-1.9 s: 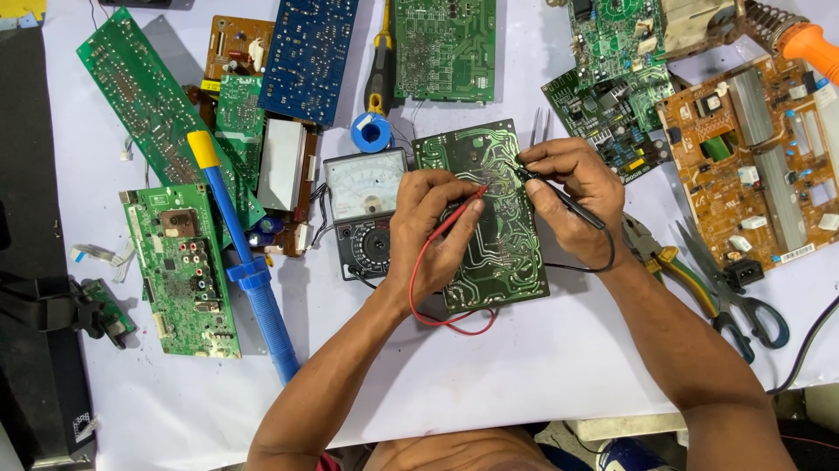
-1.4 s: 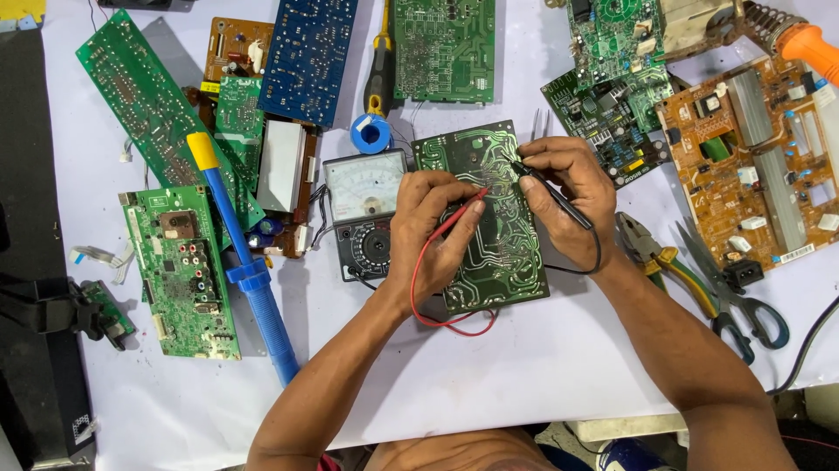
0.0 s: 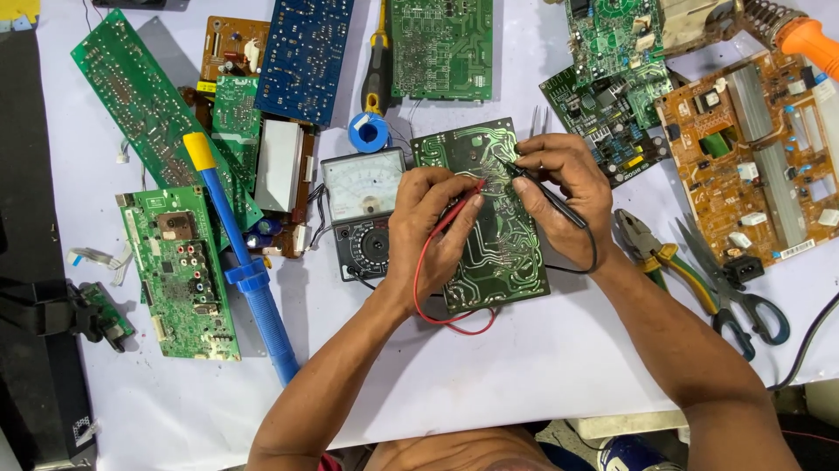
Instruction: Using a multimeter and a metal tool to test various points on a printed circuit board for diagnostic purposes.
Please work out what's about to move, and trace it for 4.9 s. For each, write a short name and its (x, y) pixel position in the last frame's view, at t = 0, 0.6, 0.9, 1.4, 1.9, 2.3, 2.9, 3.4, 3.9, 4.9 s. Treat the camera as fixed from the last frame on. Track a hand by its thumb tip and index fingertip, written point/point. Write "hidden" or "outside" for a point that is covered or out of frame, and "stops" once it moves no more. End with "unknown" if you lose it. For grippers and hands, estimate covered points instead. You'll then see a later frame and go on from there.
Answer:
black multimeter probe: (554, 200) (556, 202) (553, 204) (556, 198) (556, 203) (560, 203) (566, 208) (566, 215) (561, 216) (557, 212)
right hand: (517, 177)/(520, 163) (519, 176)/(521, 162) (516, 181)/(519, 166) (519, 176)/(521, 162) (518, 182)/(520, 168) (522, 181)/(522, 169) (526, 183)/(527, 174) (523, 191)/(524, 186) (521, 194)/(521, 188) (517, 187)/(519, 182)

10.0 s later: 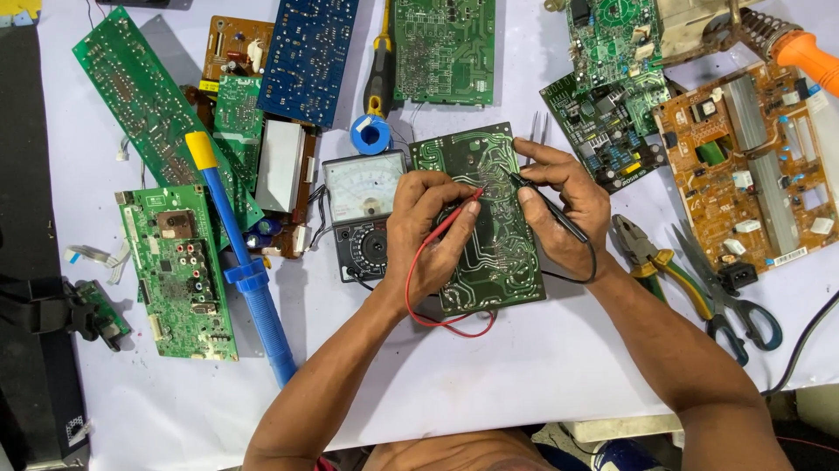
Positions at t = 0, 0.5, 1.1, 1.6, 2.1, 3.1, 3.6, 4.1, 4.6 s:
right hand: (522, 187)/(524, 178) (523, 188)/(527, 181) (525, 189)/(528, 183) (525, 190)/(528, 185) (524, 193)/(527, 187) (523, 195)/(527, 190) stops

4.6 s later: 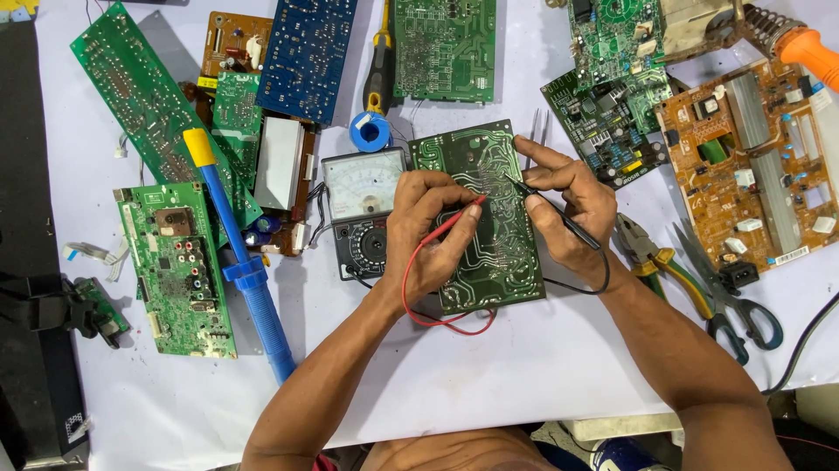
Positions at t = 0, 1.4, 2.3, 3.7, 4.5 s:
black multimeter probe: (566, 220) (565, 222) (569, 222) (556, 225) (556, 237)
right hand: (528, 194)/(532, 191) (525, 194)/(529, 190) (535, 196)/(533, 199) (527, 203)/(528, 197) (519, 211)/(521, 203)

